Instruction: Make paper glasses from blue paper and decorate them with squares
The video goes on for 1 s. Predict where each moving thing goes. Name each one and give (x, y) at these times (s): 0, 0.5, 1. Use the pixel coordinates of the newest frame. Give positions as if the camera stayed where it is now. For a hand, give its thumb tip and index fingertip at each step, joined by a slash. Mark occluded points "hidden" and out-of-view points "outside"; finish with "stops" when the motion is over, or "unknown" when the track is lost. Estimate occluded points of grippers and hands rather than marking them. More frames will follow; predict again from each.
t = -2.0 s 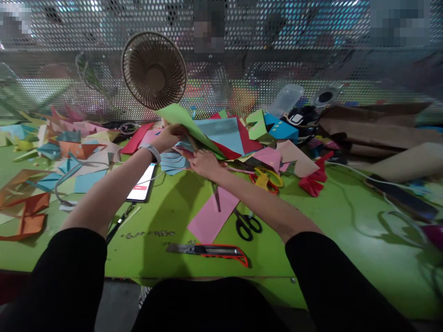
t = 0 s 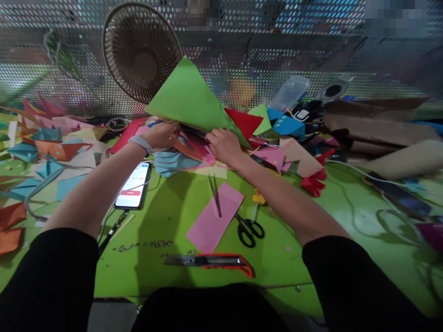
stack of colored paper sheets: (197, 108) (202, 122) (199, 110)
left hand: (172, 140)/(180, 135) (172, 141)/(179, 133) (180, 140)/(180, 124)
right hand: (210, 143)/(206, 141) (197, 143)/(197, 146) (194, 141)/(200, 145)

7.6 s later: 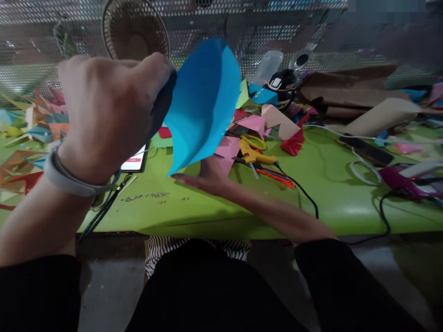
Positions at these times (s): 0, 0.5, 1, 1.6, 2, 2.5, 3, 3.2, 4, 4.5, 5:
bright blue paper sheet: hidden (205, 131) (217, 182) (194, 178) (192, 176) (194, 176) (193, 174) (194, 175) (192, 174) stops
right hand: (173, 182)/(186, 131) (211, 144)/(206, 128) (243, 166)/(229, 160) (242, 201)/(232, 201) (228, 194)/(222, 182) (218, 221)/(208, 190) (217, 212)/(214, 182) (217, 211)/(215, 182) (216, 207)/(215, 181) (217, 211)/(216, 180) (219, 214)/(217, 181)

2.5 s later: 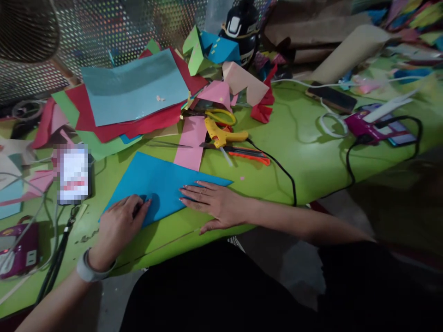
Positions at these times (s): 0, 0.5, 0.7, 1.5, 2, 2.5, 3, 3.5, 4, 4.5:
left hand: (149, 203)/(140, 211) (148, 201)/(139, 210) (148, 201)/(139, 210) (145, 201)/(138, 206) (145, 200)/(137, 204) (144, 201)/(136, 205) (147, 199)/(139, 208) (147, 201)/(139, 209) (146, 204)/(166, 187) (152, 207)/(185, 202)
right hand: (198, 233)/(179, 201) (195, 225)/(185, 187) (194, 223)/(186, 187) (193, 218)/(185, 185) (195, 224)/(186, 184) (197, 226)/(188, 185) (199, 233)/(186, 190) (199, 232)/(186, 191) (199, 231)/(187, 189) (213, 228)/(202, 181)

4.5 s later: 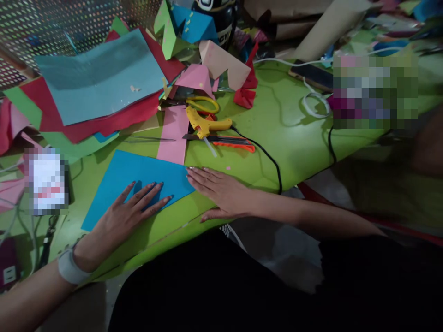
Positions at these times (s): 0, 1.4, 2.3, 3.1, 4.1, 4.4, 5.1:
bright blue paper sheet: (140, 183) (139, 199) (146, 195) (145, 196) (124, 203) (118, 189) (125, 243)
left hand: (137, 209)/(170, 200) (94, 258)/(124, 247) (123, 245)/(107, 209) (124, 241)/(104, 204) (94, 234)/outside (84, 218)/(74, 188) outside/(15, 252)
right hand: (200, 222)/(186, 177) (216, 222)/(207, 184) (147, 181)/(147, 165) (145, 181)/(138, 167) (112, 185)/(88, 179) (92, 180)/(69, 165) (146, 200)/(130, 195)

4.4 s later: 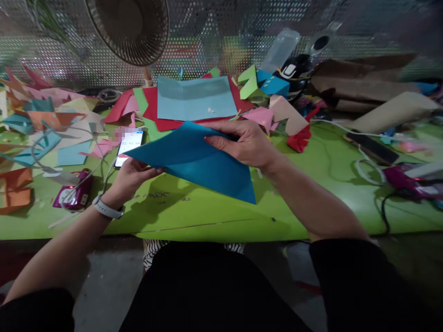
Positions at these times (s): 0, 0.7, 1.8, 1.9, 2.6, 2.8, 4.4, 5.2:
bright blue paper sheet: (201, 159) (218, 184) (192, 214) (192, 214) (195, 202) (202, 193) (205, 171) (207, 167)
metal tweezers: (211, 144) (211, 144) (211, 144) (211, 144) (207, 135) (205, 142) stops
left hand: (165, 171)/(161, 150) (140, 171)/(149, 164) (150, 221)/(173, 210) (152, 218)/(175, 208) (153, 206)/(176, 200) (160, 198)/(185, 194) (170, 184)/(169, 167) (204, 215)/(209, 182)
right hand: (204, 142)/(193, 129) (244, 162)/(231, 157) (194, 181)/(191, 158) (197, 171)/(193, 155) (218, 135)/(213, 136) (217, 142)/(212, 143) (217, 175)/(220, 169) (224, 180)/(222, 162)

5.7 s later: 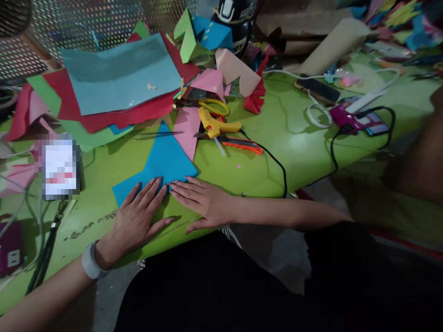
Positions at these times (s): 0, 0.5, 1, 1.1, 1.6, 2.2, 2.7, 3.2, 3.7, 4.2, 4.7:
bright blue paper sheet: (162, 166) (162, 165) (163, 165) (162, 166) (164, 175) (161, 178) (162, 176) (162, 176) (161, 176) (161, 174) (161, 168)

